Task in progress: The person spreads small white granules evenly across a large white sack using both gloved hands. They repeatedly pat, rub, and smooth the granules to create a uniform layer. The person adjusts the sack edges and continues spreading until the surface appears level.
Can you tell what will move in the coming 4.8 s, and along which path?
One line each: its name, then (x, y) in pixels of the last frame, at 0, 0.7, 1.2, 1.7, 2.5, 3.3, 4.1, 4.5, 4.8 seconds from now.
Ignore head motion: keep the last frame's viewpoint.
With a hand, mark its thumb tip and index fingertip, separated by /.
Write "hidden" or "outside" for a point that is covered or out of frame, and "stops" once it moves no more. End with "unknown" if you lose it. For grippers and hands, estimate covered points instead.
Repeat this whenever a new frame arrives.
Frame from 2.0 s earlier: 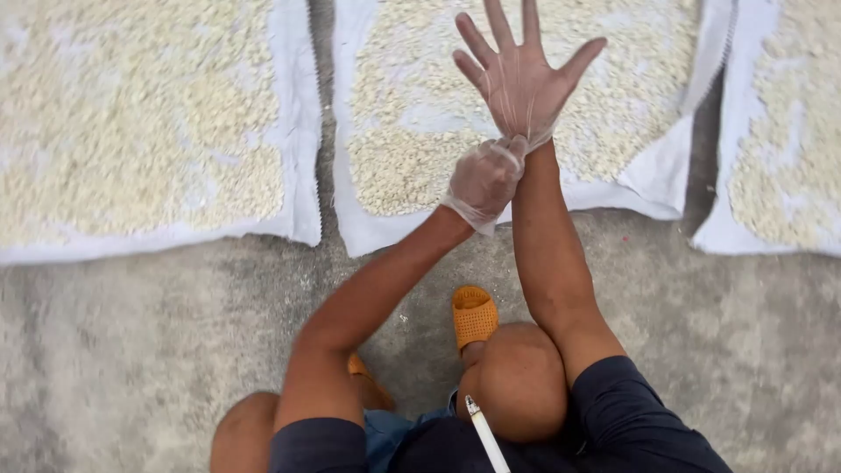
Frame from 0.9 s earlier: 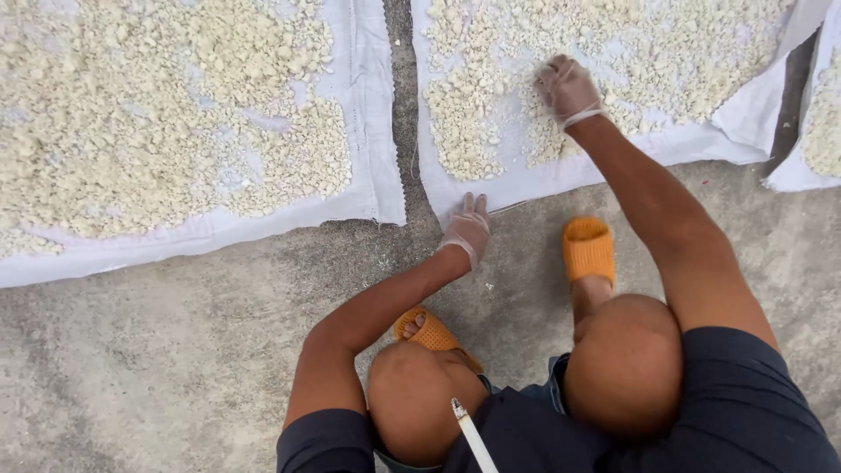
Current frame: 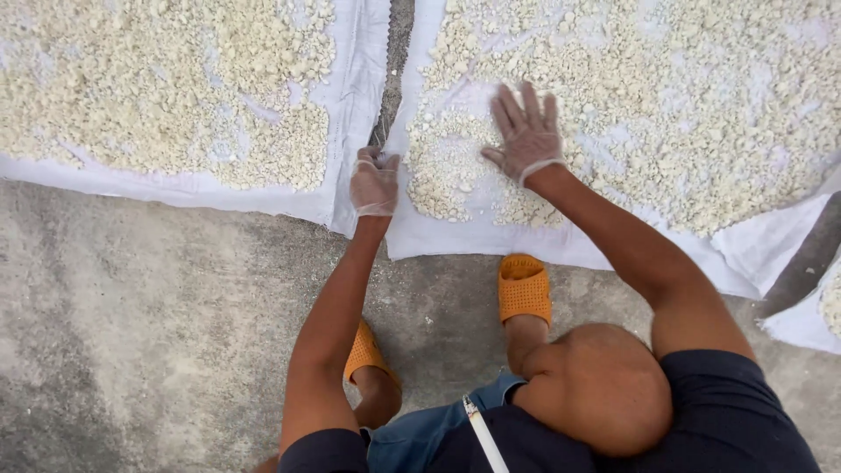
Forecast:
white woven sack: (611, 131) (613, 111) (623, 119) (632, 119) (627, 103) (619, 121) (615, 122) (617, 119) (635, 106)
small white granules: (611, 118) (610, 91) (621, 105) (636, 99) (626, 85) (617, 114) (613, 117) (615, 110) (649, 94)
left hand: (398, 155)/(380, 148) (398, 115)/(392, 118) (393, 148)/(386, 153) (399, 171)/(378, 173) (400, 185)/(380, 187) (401, 201)/(386, 204) (397, 200)/(381, 202) (395, 203)/(392, 206) (398, 200)/(392, 206)
right hand: (473, 148)/(485, 94) (476, 125)/(491, 67) (436, 140)/(440, 83) (485, 65)/outside (442, 73)/(458, 7) (451, 141)/(455, 92) (428, 132)/(437, 71) (415, 203)/(410, 151) (440, 208)/(437, 154)

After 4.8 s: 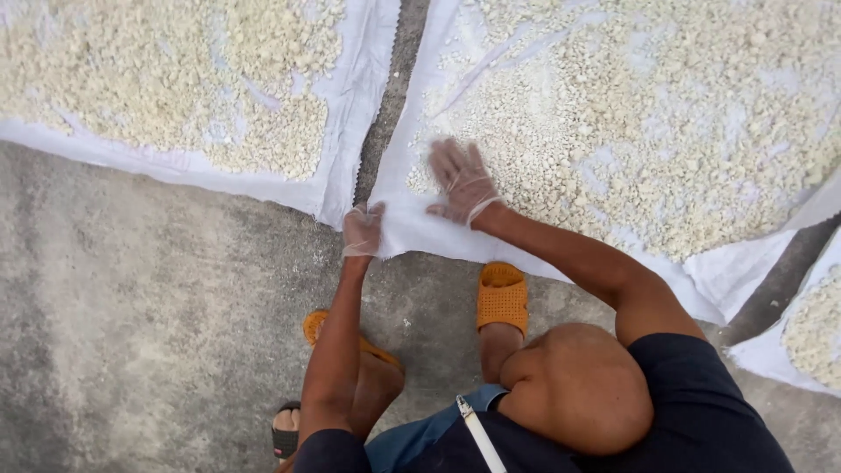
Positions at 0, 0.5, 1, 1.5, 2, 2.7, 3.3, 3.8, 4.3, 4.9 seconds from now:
white woven sack: (615, 138) (611, 157) (601, 162) (620, 162) stops
small white granules: (624, 121) (627, 140) (618, 142) (612, 144) (630, 132) (656, 127) (668, 122) (628, 131) (621, 143) (629, 142)
left hand: (382, 203)/(376, 210) (378, 207)/(372, 211) (376, 202)/(363, 211) (429, 159)/(415, 144) (579, 109)/(575, 79) (589, 107)/(587, 85) (632, 107)/(641, 104) (592, 130)/(588, 104) (575, 128)/(593, 75) (534, 124)/(526, 107)
right hand: (422, 213)/(424, 161) (426, 200)/(426, 153) (460, 140)/(483, 81) (504, 132)/(498, 130) (609, 107)/(607, 82) (637, 87)/(595, 52) (663, 84)/(646, 60) (626, 84)/(647, 62) (582, 163)/(573, 165) (562, 151)/(569, 148)

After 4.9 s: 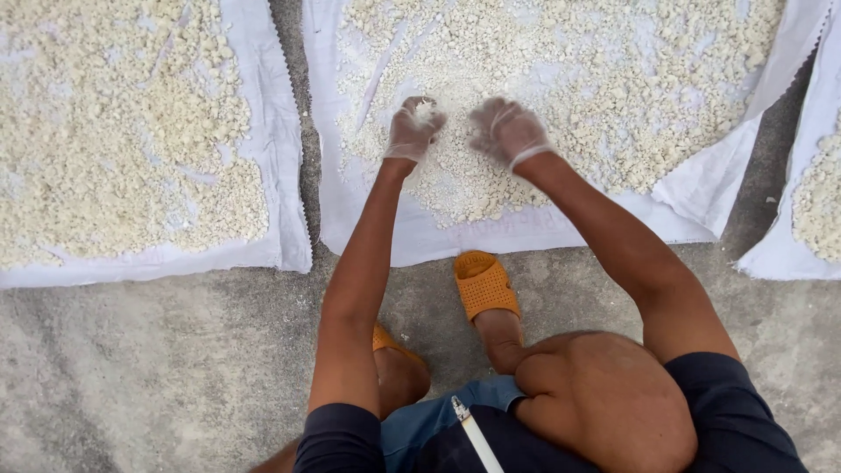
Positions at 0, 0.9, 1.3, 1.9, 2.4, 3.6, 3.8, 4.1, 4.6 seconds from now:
small white granules: (539, 100) (533, 113) (526, 117) (534, 97) (542, 38) (539, 29) (539, 30) (533, 25) (526, 22)
left hand: (445, 117)/(433, 103) (414, 135)/(420, 126) (424, 126)/(413, 116) (424, 123)/(400, 115) (458, 153)/(461, 115) (403, 135)/(400, 123) (410, 134)/(410, 150) (500, 217)/(501, 171) (497, 108)/(491, 101)
right hand: (474, 134)/(483, 128) (500, 137)/(471, 126) (509, 80)/(502, 84) (501, 65)/(508, 36) (472, 100)/(475, 85) (436, 86)/(431, 77) (465, 105)/(466, 103) (489, 122)/(509, 105) (479, 125)/(490, 93)

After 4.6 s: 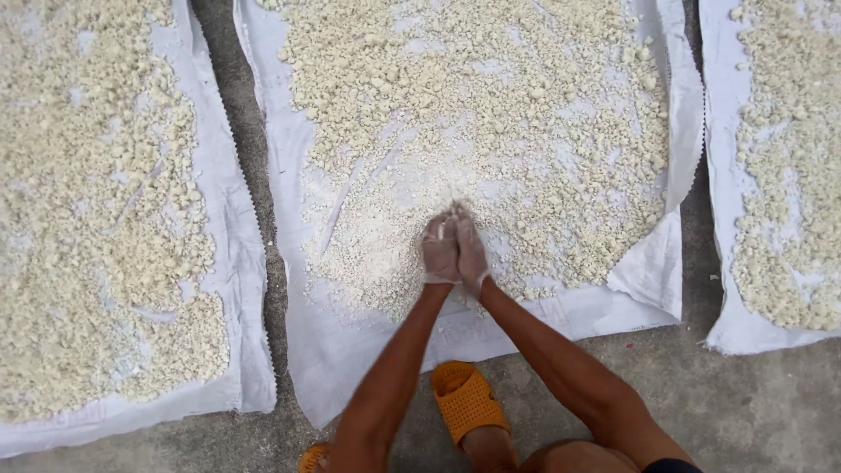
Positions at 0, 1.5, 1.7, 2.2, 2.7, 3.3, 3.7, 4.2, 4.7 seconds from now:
small white granules: (476, 155) (479, 154) (482, 151) (481, 157) (478, 147) (482, 146) (477, 144) (478, 150) (466, 138)
left hand: (463, 223)/(456, 217) (428, 227)/(417, 221) (415, 242)/(397, 214) (437, 265)/(412, 230) (447, 217)/(432, 180) (441, 245)/(425, 213) (469, 223)/(437, 185) (465, 245)/(442, 205) (464, 248)/(440, 206)
right hand: (449, 241)/(454, 211) (445, 257)/(449, 222) (425, 287)/(425, 250) (425, 220)/(434, 183) (441, 286)/(451, 241) (437, 236)/(452, 195) (487, 229)/(523, 195) (478, 255)/(483, 212) (598, 226)/(638, 201)

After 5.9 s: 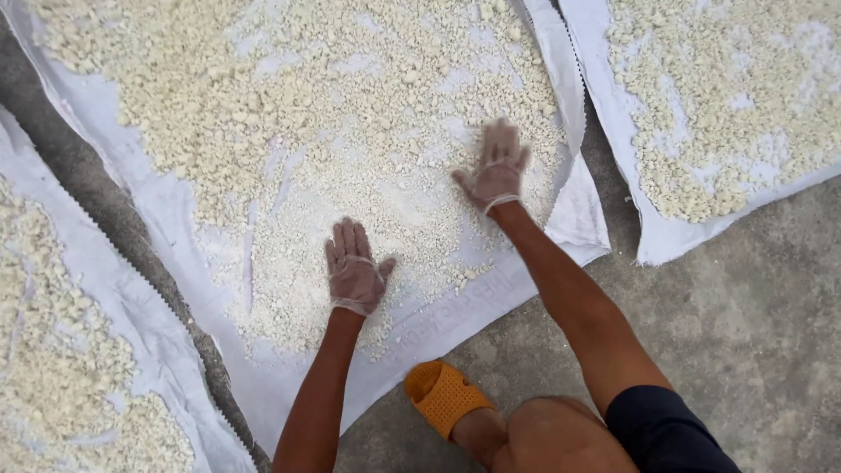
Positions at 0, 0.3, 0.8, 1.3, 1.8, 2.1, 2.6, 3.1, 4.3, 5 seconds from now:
small white granules: (344, 145) (352, 145) (363, 163) (370, 174) (377, 179) (380, 174) (384, 178) (377, 163) (365, 149) (367, 121)
left hand: (397, 263)/(360, 228) (396, 265)/(359, 229) (396, 263)/(359, 228) (422, 241)/(392, 205) (399, 315)/(365, 273) (413, 324)/(393, 282) (370, 312)/(322, 279) (371, 280)/(312, 260) (297, 224)/(250, 197) (319, 204)/(268, 181)
right hand: (450, 174)/(486, 131) (419, 255)/(440, 204) (397, 254)/(407, 203) (424, 266)/(438, 225) (474, 248)/(505, 201) (476, 225)/(510, 183) (445, 223)/(469, 174) (366, 231)/(370, 178) (381, 227)/(385, 173) (381, 213)/(395, 156)

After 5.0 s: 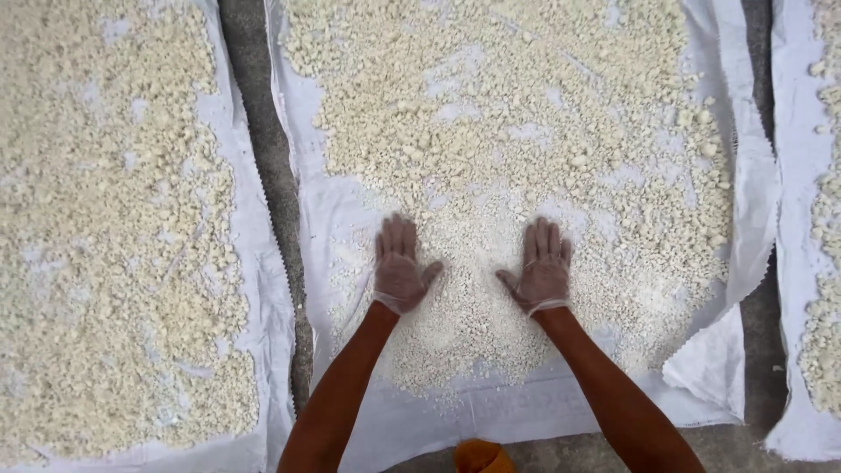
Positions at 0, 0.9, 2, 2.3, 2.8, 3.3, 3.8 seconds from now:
small white granules: (519, 187) (494, 121) (512, 152) (491, 158) (485, 149) (492, 148) (497, 156)
left hand: (445, 249)/(408, 210) (500, 186)/(481, 140) (437, 199)/(421, 144) (452, 141)/(427, 101) (473, 130)/(446, 88) (452, 192)/(451, 158) (443, 142)/(419, 101)

